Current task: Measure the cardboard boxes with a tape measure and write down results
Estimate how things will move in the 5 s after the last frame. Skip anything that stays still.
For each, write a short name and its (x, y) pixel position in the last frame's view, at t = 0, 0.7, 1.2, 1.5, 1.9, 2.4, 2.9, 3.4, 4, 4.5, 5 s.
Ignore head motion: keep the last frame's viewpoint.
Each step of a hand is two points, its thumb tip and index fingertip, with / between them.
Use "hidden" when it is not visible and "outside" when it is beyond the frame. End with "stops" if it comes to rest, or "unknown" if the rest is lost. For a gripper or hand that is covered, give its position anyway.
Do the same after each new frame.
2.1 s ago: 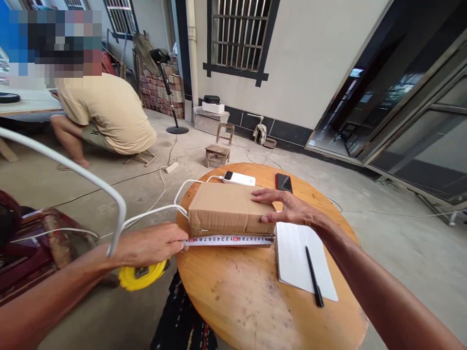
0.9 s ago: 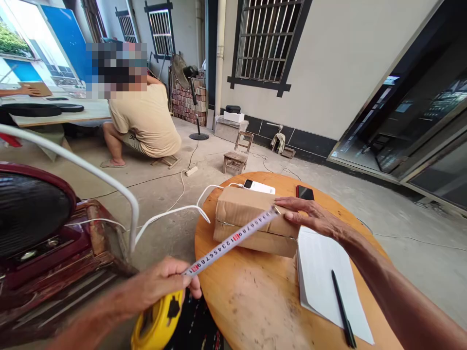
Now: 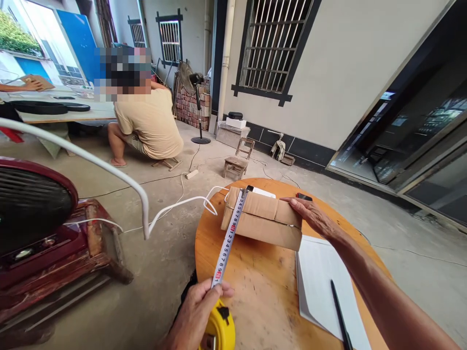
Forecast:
yellow tape measure: (220, 329) hidden hidden hidden outside outside outside stops
brown cardboard box: (261, 219) (251, 229) (254, 212) (251, 208) stops
black pen: (341, 316) (341, 316) (341, 316) (341, 316) (341, 316) (362, 326) (381, 329) (359, 317) (352, 322) (350, 321) (348, 320)
right hand: (292, 201)/(278, 199) (281, 240)/(273, 224) (276, 225)/(272, 215) (340, 263)/(328, 255) (362, 334)/(340, 319) (373, 327)/(360, 321) (359, 314)/(349, 307) (331, 300)/(327, 304) (326, 303)/(319, 305) stops

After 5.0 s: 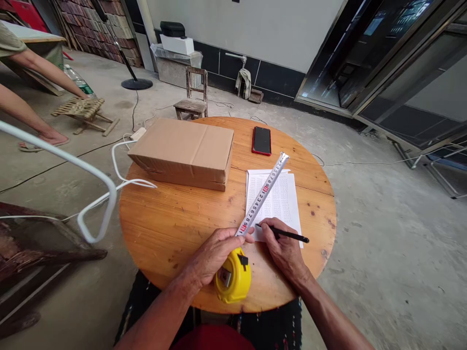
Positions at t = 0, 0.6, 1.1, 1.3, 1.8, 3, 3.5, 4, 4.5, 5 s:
right hand: (265, 225)/(259, 229) (267, 224)/(261, 227) (265, 225)/(260, 228) (266, 224)/(261, 227) (270, 223)/(265, 226) (267, 223)/(263, 225) (268, 223)/(263, 227) (270, 223)/(265, 226) (270, 223)/(265, 227) (272, 221)/(268, 225)

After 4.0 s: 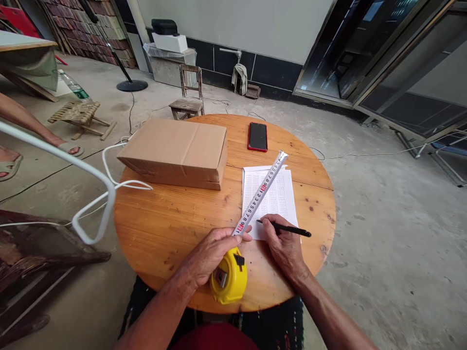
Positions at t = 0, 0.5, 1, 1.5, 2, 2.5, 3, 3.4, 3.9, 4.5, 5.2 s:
yellow tape measure: (229, 276) (229, 276) (229, 276) (229, 276) (230, 276) (229, 276) (229, 276) (228, 277) (219, 280) (224, 268) (202, 297)
black pen: (284, 227) (284, 227) (288, 226) (286, 226) (286, 227) (295, 227) (277, 222) stops
left hand: (244, 237)/(253, 236) (244, 237)/(253, 236) (245, 236)/(253, 236) (244, 237)/(253, 236) (244, 238)/(253, 236) (245, 236)/(254, 238) (245, 238)/(252, 240) (245, 238)/(251, 240) (239, 245)/(248, 243) (237, 232)/(243, 228) (209, 249)/(224, 247)
right hand: (266, 220)/(261, 224) (266, 221)/(261, 225) (268, 218)/(264, 223) (267, 220)/(262, 223) (267, 220)/(263, 225) (276, 216)/(272, 208) (291, 219)/(273, 203) (300, 222)/(288, 203) (305, 212)/(296, 206) (305, 213)/(295, 207) (282, 176)/(281, 163)

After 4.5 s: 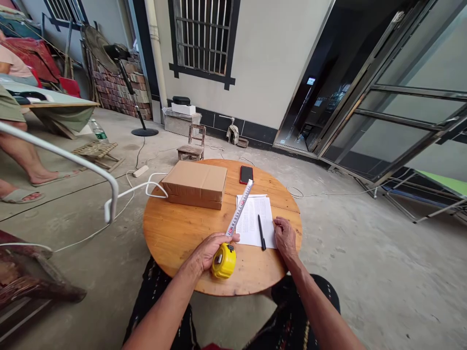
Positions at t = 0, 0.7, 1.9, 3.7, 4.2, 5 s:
yellow tape measure: (224, 261) (214, 265) (160, 248) (167, 255) stops
left hand: (234, 233)/(237, 233) (219, 235)/(226, 236) (163, 231)/(175, 232) (169, 226)/(179, 229) unknown
right hand: (279, 225)/(272, 222) (260, 196)/(260, 189) (201, 190)/(199, 161) (201, 181)/(203, 163) (213, 192)/(207, 171) (209, 171)/(205, 170)

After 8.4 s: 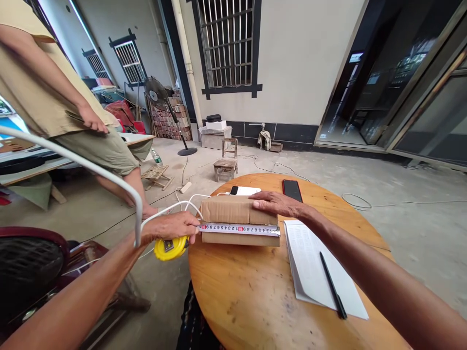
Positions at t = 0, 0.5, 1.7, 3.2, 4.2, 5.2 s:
yellow tape measure: (171, 246) (161, 346) hidden (306, 340) (306, 334) (306, 334)
black pen: (333, 285) (333, 285) (333, 285) (401, 302) (353, 295) (349, 296)
left hand: (198, 233)/(192, 246) (189, 312)/(193, 327) unknown
right hand: (254, 203)/(246, 203) (251, 224)/(248, 208) (358, 277)/(344, 274) (388, 300)/(373, 286) (328, 283)/(323, 285) (325, 284)/(320, 288)

